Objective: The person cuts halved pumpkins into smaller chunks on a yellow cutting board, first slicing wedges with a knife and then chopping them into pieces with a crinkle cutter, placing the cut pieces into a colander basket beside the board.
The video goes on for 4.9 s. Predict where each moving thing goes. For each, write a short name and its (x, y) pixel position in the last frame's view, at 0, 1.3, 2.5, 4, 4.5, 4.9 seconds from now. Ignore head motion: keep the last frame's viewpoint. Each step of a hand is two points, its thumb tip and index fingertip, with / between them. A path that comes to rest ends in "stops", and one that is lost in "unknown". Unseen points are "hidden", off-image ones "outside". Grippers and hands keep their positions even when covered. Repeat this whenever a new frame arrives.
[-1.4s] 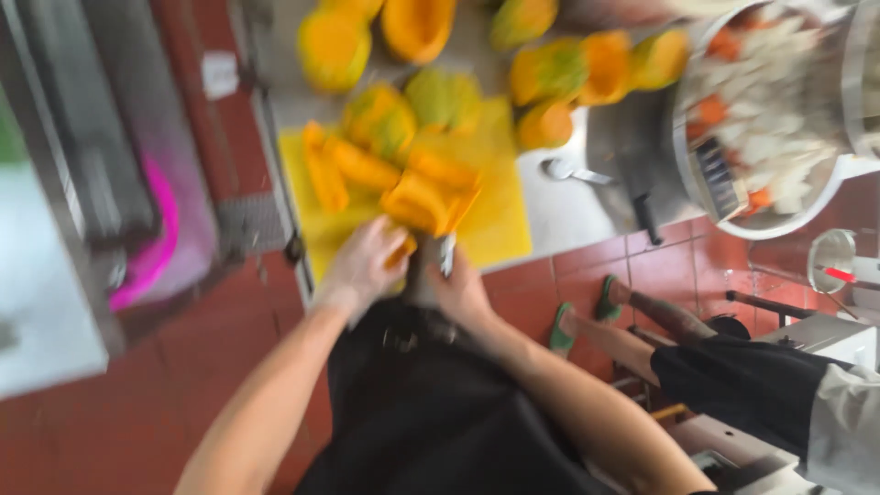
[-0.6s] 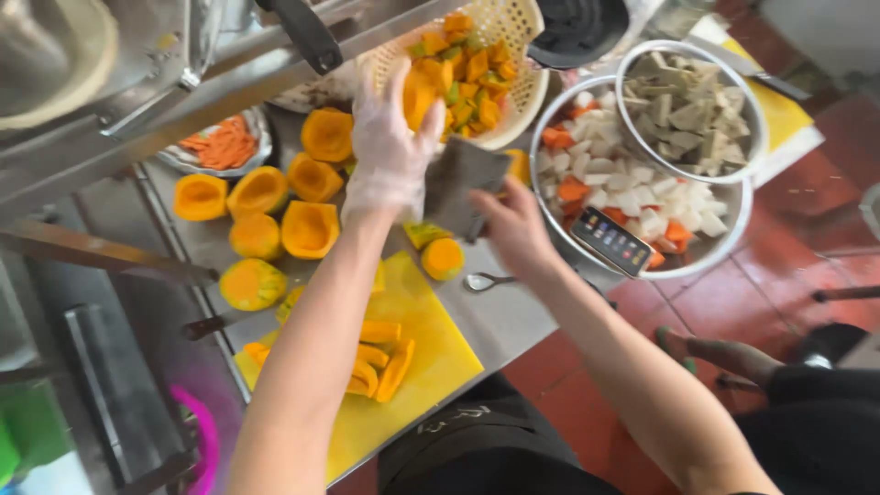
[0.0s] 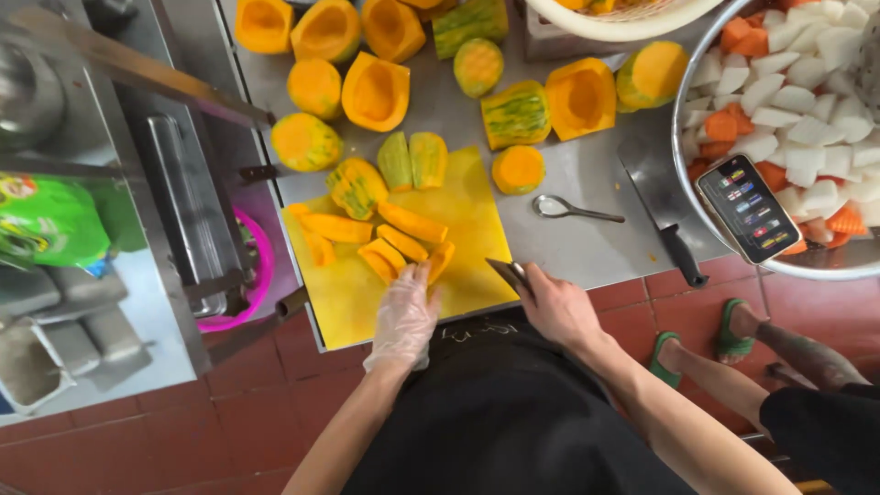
metal crinkle cutter: (509, 276) (454, 279) (448, 280) (441, 281) (437, 297) (409, 292)
pumpkin wedge: (439, 261) (439, 281) (446, 278) (431, 283) (421, 285) (421, 285)
pumpkin wedge: (374, 264) (374, 264) (374, 264) (374, 264) (386, 265) (390, 291)
left hand: (439, 286)/(426, 262) (430, 298)/(435, 293) (430, 295)/(434, 285) (425, 306)/(427, 287) (387, 257)/(376, 250) (377, 295)/(375, 301)
right hand: (521, 287)/(528, 275) (469, 296)/(468, 286) (463, 297)/(464, 287) (455, 295)/(457, 287) (452, 306)/(455, 298) (420, 301)/(426, 298)

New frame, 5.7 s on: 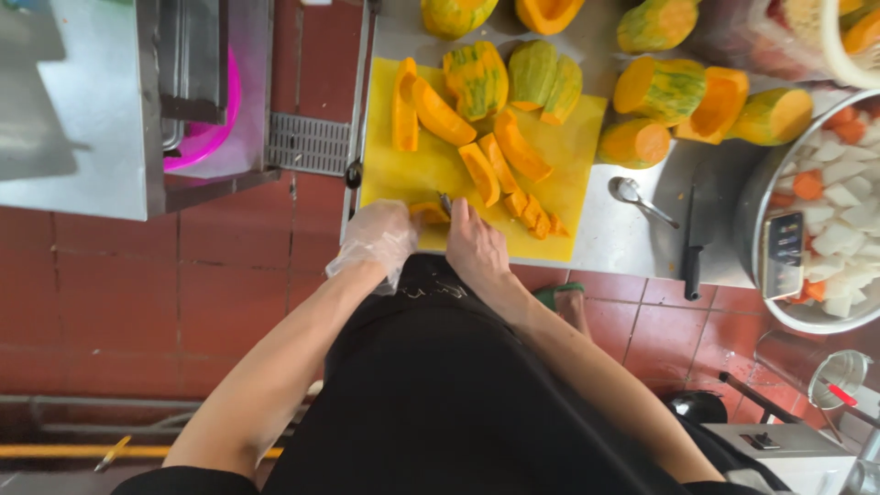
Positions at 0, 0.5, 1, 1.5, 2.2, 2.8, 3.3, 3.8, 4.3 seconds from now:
metal crinkle cutter: (445, 203) (421, 205) (541, 215) (534, 216) (517, 192) (632, 164) (666, 211) (698, 257) (674, 273)
cream plastic colander basket: (842, 34) (842, 34) (842, 34) (842, 34) (842, 34) (842, 34) (842, 34) (736, 36) outside
handful of pumpkin chunks: hidden hidden hidden (490, 195) (499, 185) (613, 150) (822, 8) hidden hidden
left hand: (419, 211)/(403, 226) (413, 214)/(405, 224) (439, 221)/(415, 174) (492, 216)/(476, 172) (510, 217)/(492, 159) (605, 169)/(622, 120) outside outside outside
right hand: (459, 225)/(461, 215) (441, 227)/(436, 213) (535, 219)/(556, 208) (542, 212)/(544, 200) (520, 190)/(514, 176) (632, 164)/(628, 146) unknown

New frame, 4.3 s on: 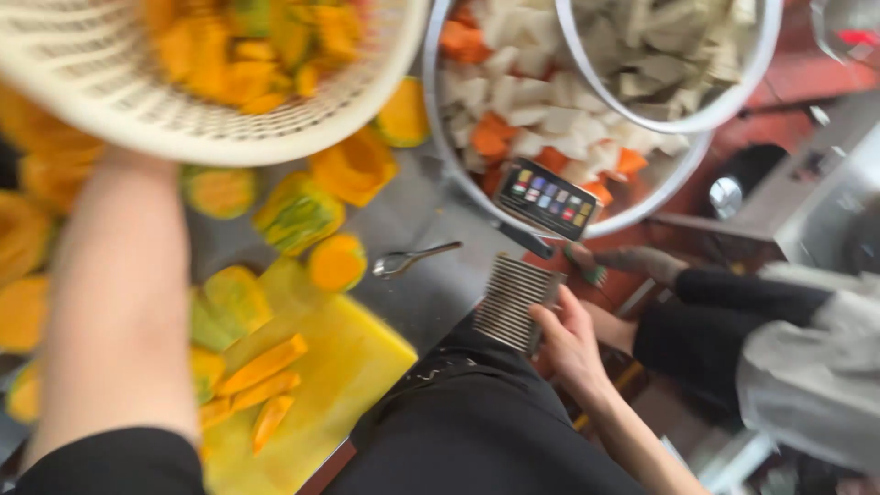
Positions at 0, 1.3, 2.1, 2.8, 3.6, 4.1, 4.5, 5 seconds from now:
metal crinkle cutter: (517, 302) (393, 393) (360, 376) (338, 373) (326, 384) (343, 397) (338, 376) (315, 405)
cream plastic colander basket: (220, 55) hidden (164, 373) stops
pumpkin wedge: (271, 421) (260, 446) (316, 398) (299, 417) (291, 423) (272, 458) stops
pumpkin wedge: (264, 391) (264, 391) (264, 391) (264, 391) (264, 391) (264, 406) (282, 397) (292, 431)
left hand: (231, 11)/outside (256, 438)/(234, 435) (319, 395)/(307, 382) (321, 404)/(311, 393) (317, 396)/(309, 389) (281, 409)/(273, 396) (294, 400)/(278, 376) (305, 421)/(289, 405)
right hand: (534, 306)/(528, 289) (402, 405)/(402, 384) (368, 390)/(370, 377) (360, 388)/(354, 374) (347, 395)/(342, 386) (350, 408)/(348, 397) (353, 388)/(353, 375) (331, 414)/(335, 406)

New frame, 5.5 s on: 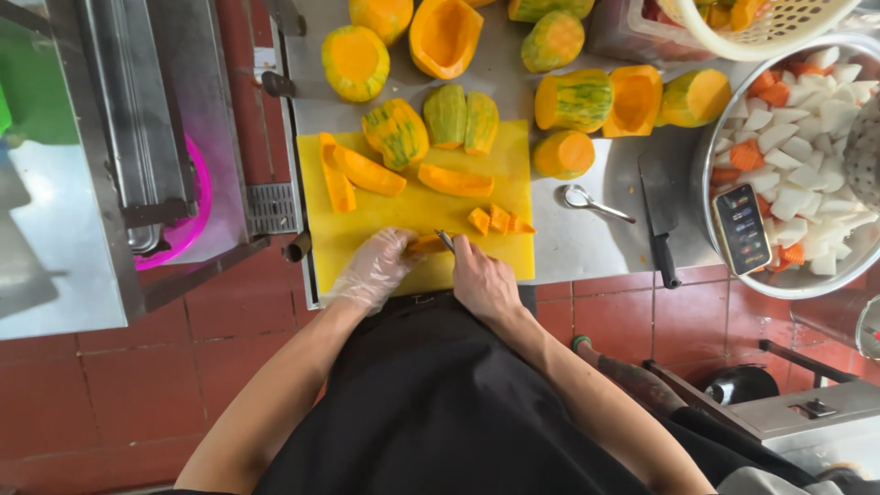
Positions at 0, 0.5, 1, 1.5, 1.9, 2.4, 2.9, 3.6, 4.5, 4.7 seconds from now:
metal crinkle cutter: (447, 241) (452, 239) (431, 243) (473, 253) (443, 235) (468, 233) (447, 245) (448, 242) (431, 241) (432, 242)
pumpkin wedge: (428, 245) (429, 240) (437, 234) (472, 226) (472, 226) (472, 226) hidden hidden hidden hidden
pumpkin wedge: (455, 180) (455, 180) (455, 180) (455, 180) (480, 176) (437, 238) (426, 247) (420, 251) (412, 252) (406, 252)
left hand: (421, 258)/(418, 242) (416, 256)/(412, 245) (412, 257)/(417, 247) (441, 208)/(437, 188) (460, 181)/(461, 175) (418, 258)/(409, 236) (415, 267)/(410, 245) (414, 272)/(407, 245) (412, 272)/(401, 237) (397, 271)/(390, 248)
right hand: (462, 262)/(462, 253) (458, 257)/(465, 248) (446, 260)/(445, 249) (473, 265)/(485, 251) (450, 252)/(457, 239) (470, 251)/(484, 243) (460, 263)/(462, 257) (460, 259)/(465, 250) (444, 257)/(447, 238) (439, 258)/(443, 240)

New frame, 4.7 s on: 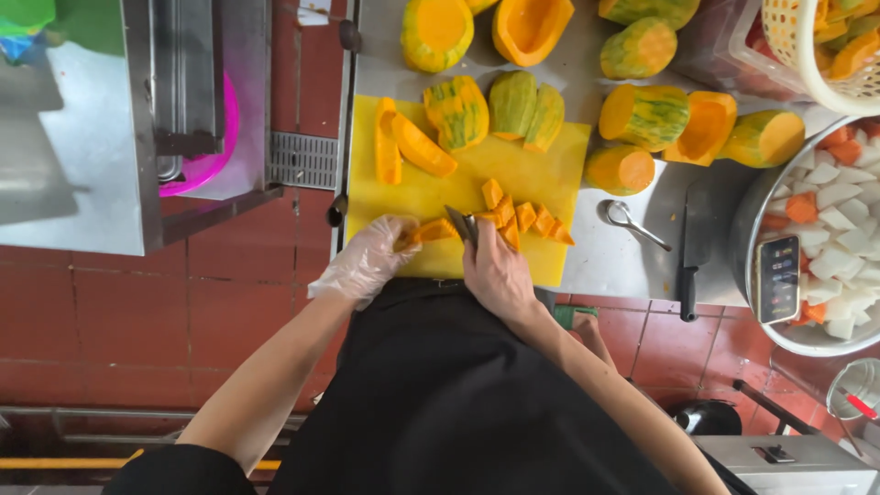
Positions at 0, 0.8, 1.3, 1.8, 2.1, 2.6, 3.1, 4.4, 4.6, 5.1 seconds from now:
metal crinkle cutter: (462, 227) (498, 223) (560, 232) (538, 225) (533, 215) (646, 189) (828, 149) (543, 227) (528, 226) (505, 229)
pumpkin wedge: (430, 231) (447, 218) (480, 215) hidden hidden hidden hidden hidden hidden hidden
pumpkin wedge: (388, 147) (388, 147) (388, 147) (388, 147) (388, 147) (388, 147) hidden (483, 233) stops
handful of pumpkin chunks: hidden hidden (516, 212) (533, 206) (535, 198) (790, 117) hidden hidden hidden hidden
left hand: (419, 248)/(414, 223) (423, 234)/(415, 218) (472, 236)/(457, 187) (532, 246)/(549, 199) (544, 228)/(550, 196) (776, 154)/(815, 113) outside (469, 230)/(451, 214) (472, 232)/(454, 232) (478, 239)/(463, 240)
right hand: (466, 244)/(474, 226) (500, 235)/(513, 226) (562, 230)/(575, 217) (538, 217)/(535, 202) (537, 207)/(526, 190) (742, 144)/(703, 119) (850, 159)/(845, 128) (547, 242)/(560, 241) (530, 247)/(544, 244) (512, 247)/(519, 242)

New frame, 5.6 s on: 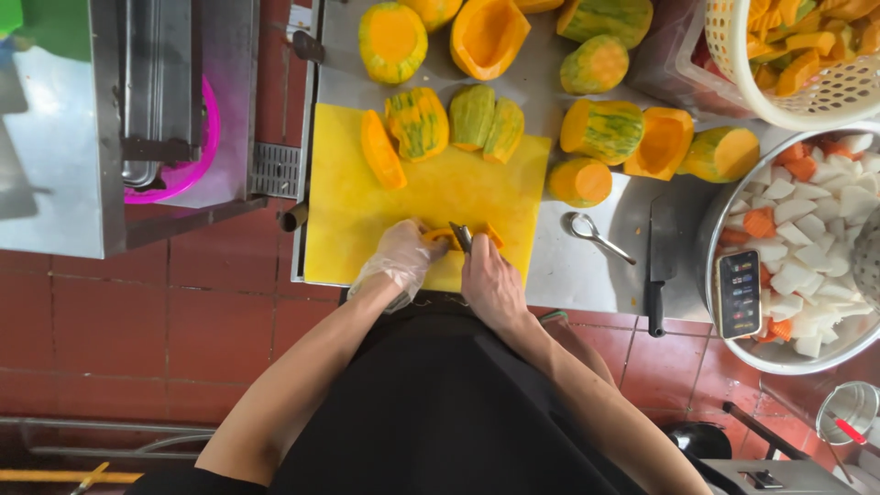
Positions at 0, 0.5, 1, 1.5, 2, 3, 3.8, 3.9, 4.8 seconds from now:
metal crinkle cutter: (462, 238) (466, 229) (445, 233) (446, 240) (489, 202) (444, 212) (429, 226) (424, 228) (419, 221)
pumpkin wedge: (454, 237) (446, 233) (450, 231) (455, 224) (486, 181) (496, 206) stops
pumpkin wedge: (382, 150) (382, 150) (382, 150) (382, 150) (422, 205) (418, 220) (423, 226) (420, 229) (415, 228)
left hand: (446, 242)/(429, 236) (423, 249)/(418, 217) (421, 239)/(423, 228) (385, 195)/(374, 168) (405, 193)/(385, 180) (407, 228)/(393, 222) (404, 237)/(392, 234) (412, 237)/(393, 235) (392, 244)/(384, 228)
right hand: (466, 254)/(478, 251) (467, 245)/(479, 241) (452, 251)/(461, 244) (451, 251)/(463, 244) (487, 224)/(500, 215) (457, 234)/(457, 225) (438, 244)/(448, 240) (432, 245)/(441, 241) (422, 239)/(432, 227)

